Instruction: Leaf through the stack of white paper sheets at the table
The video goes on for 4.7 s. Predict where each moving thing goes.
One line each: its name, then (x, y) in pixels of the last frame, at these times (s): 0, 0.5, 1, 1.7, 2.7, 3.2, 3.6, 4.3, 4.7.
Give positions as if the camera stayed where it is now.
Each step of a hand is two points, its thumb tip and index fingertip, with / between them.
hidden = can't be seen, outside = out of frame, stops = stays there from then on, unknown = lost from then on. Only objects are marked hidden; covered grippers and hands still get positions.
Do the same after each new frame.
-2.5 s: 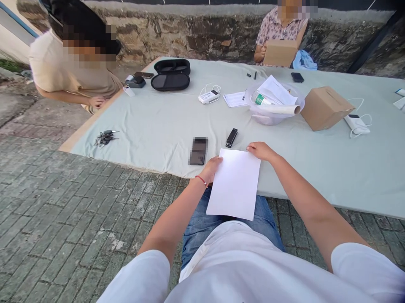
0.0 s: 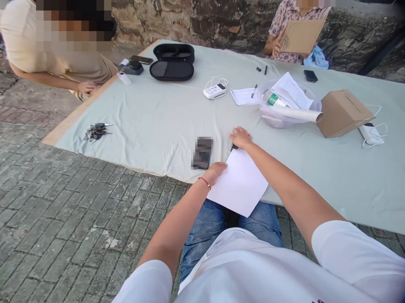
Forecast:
stack of white paper sheets: (239, 182) (237, 183) (239, 185) (246, 191) (257, 196) (275, 196) (259, 195) (257, 195) (268, 192)
left hand: (229, 165)/(229, 167) (226, 166)/(227, 170) (228, 171)/(226, 176) (228, 182)/(228, 182) (236, 207)/(226, 210) (233, 208)/(231, 205) (238, 206)/(235, 209) (234, 203)/(228, 207) (231, 202)/(222, 192)
right hand: (229, 134)/(233, 130) (231, 136)/(231, 132) (235, 132)/(237, 129) (272, 208)/(266, 201) (274, 215)/(269, 210) (305, 213)/(303, 207) (278, 213)/(273, 208) (278, 211)/(272, 206) (299, 210)/(297, 206)

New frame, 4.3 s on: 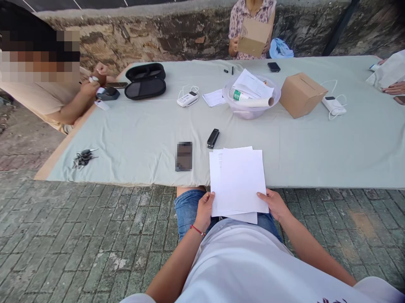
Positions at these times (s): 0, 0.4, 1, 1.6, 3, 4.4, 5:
stack of white paper sheets: (238, 183) (248, 177) (236, 182) (245, 177) (244, 175) (243, 177) (230, 183)
left hand: (217, 193)/(214, 200) (215, 194)/(207, 187) (217, 196)/(216, 198) (215, 196)/(208, 188) (216, 195)/(218, 194) (216, 197)/(208, 189) (209, 192)/(210, 193)
right hand: (258, 193)/(255, 190) (279, 188)/(278, 185) (257, 192)/(254, 189) (277, 185)/(277, 181) (273, 183)/(271, 179) (283, 179)/(280, 176) (251, 189)/(248, 192)

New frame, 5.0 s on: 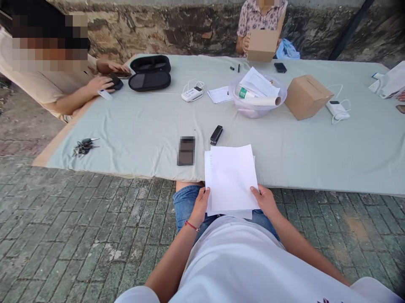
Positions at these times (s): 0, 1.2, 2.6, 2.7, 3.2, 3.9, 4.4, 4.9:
stack of white paper sheets: (231, 180) (225, 184) (236, 137) (234, 146) (236, 156) (236, 185) (239, 185) (247, 181)
left hand: (210, 187)/(211, 189) (213, 183)/(216, 183) (221, 144)/(220, 138) (223, 150)/(222, 142) (224, 153)/(224, 150) (221, 186)/(222, 184) (220, 192)/(218, 191) (218, 189)/(219, 188)
right hand: (252, 188)/(248, 190) (243, 184)/(240, 187) (257, 148)/(254, 137) (255, 154)/(251, 142) (252, 155)/(246, 150) (254, 181)/(257, 187) (258, 189)/(255, 191) (271, 190)/(267, 189)

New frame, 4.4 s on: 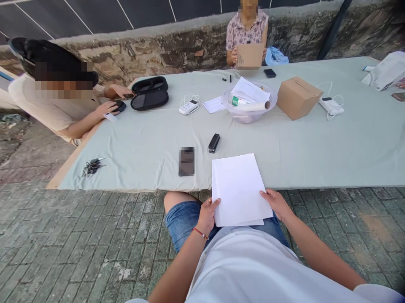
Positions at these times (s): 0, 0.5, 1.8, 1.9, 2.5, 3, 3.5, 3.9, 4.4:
stack of white paper sheets: (240, 189) (248, 185) (238, 187) (237, 187) (235, 190) (236, 189) (239, 195) (241, 195) (243, 196)
left hand: (221, 199)/(220, 197) (220, 196)/(221, 195) (217, 194)/(218, 195) (216, 194)/(219, 194) (217, 195)/(224, 196) (226, 195)/(228, 194) (226, 195)/(229, 193) (229, 192)/(231, 192) (233, 191)/(235, 191)
right hand: (260, 192)/(258, 194) (273, 192)/(269, 191) (263, 193)/(264, 197) (260, 194)/(261, 198) (260, 195)/(259, 200) (266, 177)/(264, 180) (230, 163)/(228, 163) (225, 161)/(221, 156) (226, 166)/(215, 169)

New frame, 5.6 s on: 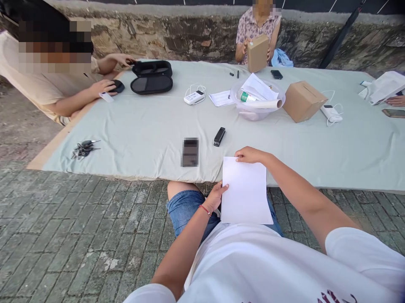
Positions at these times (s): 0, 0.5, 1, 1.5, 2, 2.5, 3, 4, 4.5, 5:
stack of white paper sheets: (245, 190) (239, 186) (239, 183) (242, 183) (245, 187) (244, 188) (241, 186) (244, 189) (245, 188) (240, 177)
left hand: (229, 185)/(232, 182) (225, 180)/(226, 176) (228, 182)/(229, 174) (234, 180)/(233, 176) (237, 185)/(237, 182) (226, 176)/(230, 175) (223, 174)/(228, 175) (232, 175)/(236, 178) (231, 176)/(232, 174) (222, 163)/(224, 165)
right hand: (236, 161)/(235, 161) (252, 148)/(246, 152) (253, 166)/(246, 164) (251, 152)/(251, 145) (233, 160)/(227, 155) (233, 158)/(235, 162) (254, 156)/(250, 156) (227, 161)/(222, 156) (232, 157)/(230, 160) (254, 138)/(249, 138)

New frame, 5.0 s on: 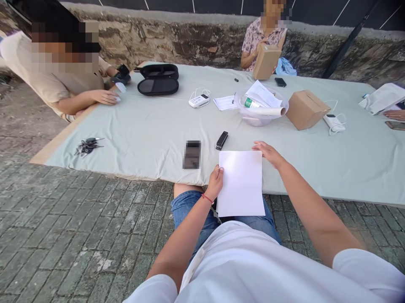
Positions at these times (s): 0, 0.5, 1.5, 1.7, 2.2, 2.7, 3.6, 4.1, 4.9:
left hand: (224, 167)/(225, 169) (225, 163)/(226, 168) (223, 167)/(226, 169) (223, 167)/(226, 169) (228, 160)/(230, 162) (226, 159)/(231, 164) (221, 158)/(228, 167) (218, 158)/(222, 168) (219, 159)/(220, 171)
right hand: (257, 143)/(251, 143) (256, 172)/(253, 173) (258, 174)/(254, 174) (259, 173)/(255, 173) (257, 164)/(256, 161) (223, 156)/(218, 152) (226, 153)/(230, 158) (251, 149)/(251, 153) (257, 158)/(256, 158)

